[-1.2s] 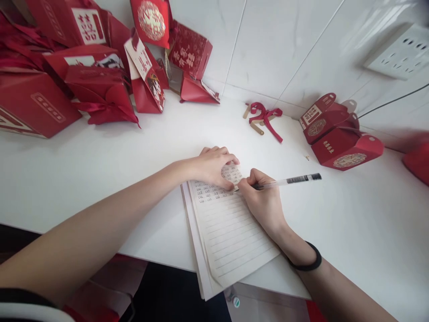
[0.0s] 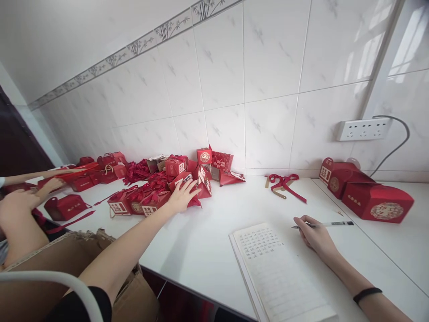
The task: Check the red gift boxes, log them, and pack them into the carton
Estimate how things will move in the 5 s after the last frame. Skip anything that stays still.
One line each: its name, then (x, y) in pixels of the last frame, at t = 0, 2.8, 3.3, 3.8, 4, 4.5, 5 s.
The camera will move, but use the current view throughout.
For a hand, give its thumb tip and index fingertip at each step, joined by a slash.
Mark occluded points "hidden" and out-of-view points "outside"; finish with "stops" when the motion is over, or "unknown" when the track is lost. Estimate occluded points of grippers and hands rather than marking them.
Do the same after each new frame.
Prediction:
clear pen with black grip: (324, 224) hidden hidden (325, 231) (320, 234) (313, 234) (306, 235)
small red gift box with ribbon bow: (188, 192) outside hidden hidden hidden hidden hidden
left hand: (186, 202)/(200, 189) outside unknown

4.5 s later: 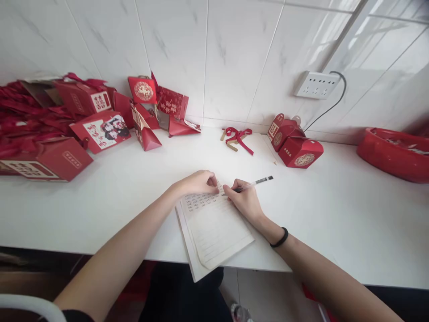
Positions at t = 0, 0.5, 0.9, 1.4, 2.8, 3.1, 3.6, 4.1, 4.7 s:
clear pen with black grip: (251, 184) (245, 186) (245, 185) (247, 183) (262, 176) (252, 205) outside outside (204, 270)
red hexagonal gift box with ribbon bow: (52, 159) (52, 159) (52, 159) (52, 159) (62, 163) (124, 203) (152, 233) (161, 236) (160, 245)
left hand: (219, 193)/(215, 189) (222, 194)/(216, 189) (221, 195)/(217, 189) (222, 195)/(217, 189) (56, 170)/(11, 152) (99, 224)/(90, 179) (87, 246)/(121, 218) (147, 234)/(145, 234) (146, 236)/(153, 230)
right hand: (224, 187)/(234, 195) (222, 191)/(232, 198) (223, 191)/(234, 197) (224, 191)/(235, 196) (237, 176)/(246, 188) (228, 182)/(227, 184) (98, 315)/outside outside (169, 230)/(187, 226)

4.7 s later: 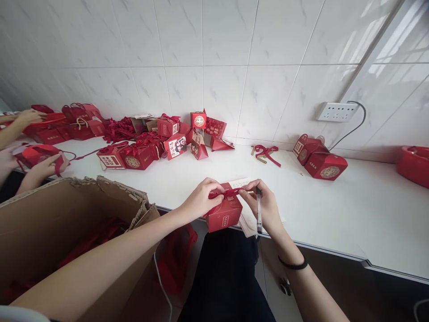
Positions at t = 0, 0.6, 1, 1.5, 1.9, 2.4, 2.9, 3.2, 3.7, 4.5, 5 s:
clear pen with black grip: (259, 211) (256, 202) (253, 221) (262, 225) (213, 230) (209, 254) (243, 199) (252, 190) (246, 195) (250, 202) (246, 204)
red hexagonal gift box with ribbon bow: (224, 208) (224, 208) (224, 209) (224, 209) (229, 199) (225, 204) (222, 210) stops
left hand: (223, 196)/(224, 195) (225, 196)/(224, 197) (224, 194)/(224, 198) (226, 196)/(224, 198) (225, 196)/(222, 197) (225, 195)/(223, 197) (225, 194)/(222, 195) (211, 192)/(214, 189) (211, 185)/(203, 196) (214, 193)/(212, 195) (216, 186)/(212, 194)
right hand: (240, 189)/(246, 192) (237, 188)/(240, 193) (235, 198)/(243, 204) (245, 208)/(252, 209) (213, 211)/(209, 219) (203, 228)/(203, 243) (231, 187)/(232, 184) (235, 183)/(235, 181) (232, 184)/(237, 184) (235, 188)/(240, 192) (232, 188)/(237, 192)

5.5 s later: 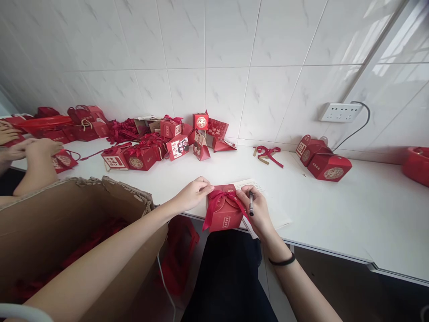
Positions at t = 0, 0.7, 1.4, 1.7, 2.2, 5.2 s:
red hexagonal gift box with ribbon bow: (225, 208) (224, 209) (222, 211) (221, 211) (224, 211) outside
left hand: (216, 187)/(208, 199) (218, 188)/(210, 196) (218, 195)/(213, 194) (216, 193)/(207, 194) (213, 187)/(204, 196) outside

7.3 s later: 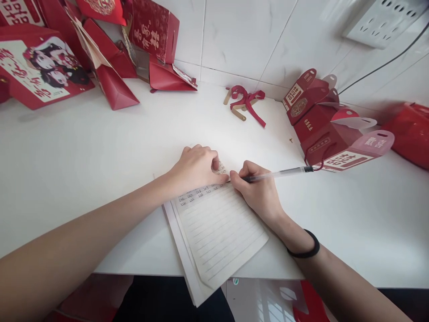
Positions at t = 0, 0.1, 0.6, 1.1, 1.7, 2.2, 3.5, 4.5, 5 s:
clear pen with black grip: (271, 175) (272, 175) (276, 173) (274, 174) (273, 174) (273, 174) (288, 165) (247, 155) (243, 152)
left hand: (228, 177)/(214, 173) (229, 178)/(214, 173) (229, 178)/(216, 173) (229, 178)/(216, 173) (229, 178)/(216, 173) (230, 178)/(216, 174) (230, 179)/(215, 173) outside outside
right hand: (233, 174)/(248, 184) (233, 174)/(248, 184) (236, 172)/(250, 183) (234, 172)/(249, 184) (234, 174)/(248, 184) (234, 174)/(248, 184) (250, 154)/(258, 167) (246, 151)/(242, 152) (243, 147)/(240, 150)

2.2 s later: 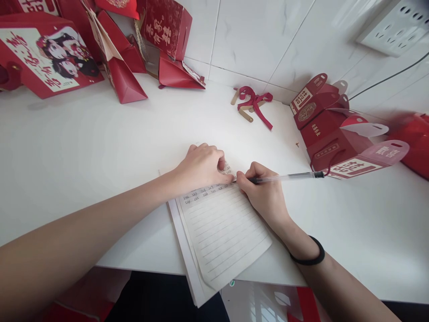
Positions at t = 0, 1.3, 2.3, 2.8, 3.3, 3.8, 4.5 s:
clear pen with black grip: (280, 177) (296, 169) (253, 157) (249, 153) stops
left hand: (234, 178)/(221, 173) (234, 179)/(219, 173) outside outside (351, 295)/(338, 283) unknown
right hand: (240, 175)/(253, 186) (257, 156)/(264, 170) (252, 152)/(248, 153) (249, 148)/(245, 151) (250, 149)/(248, 149) stops

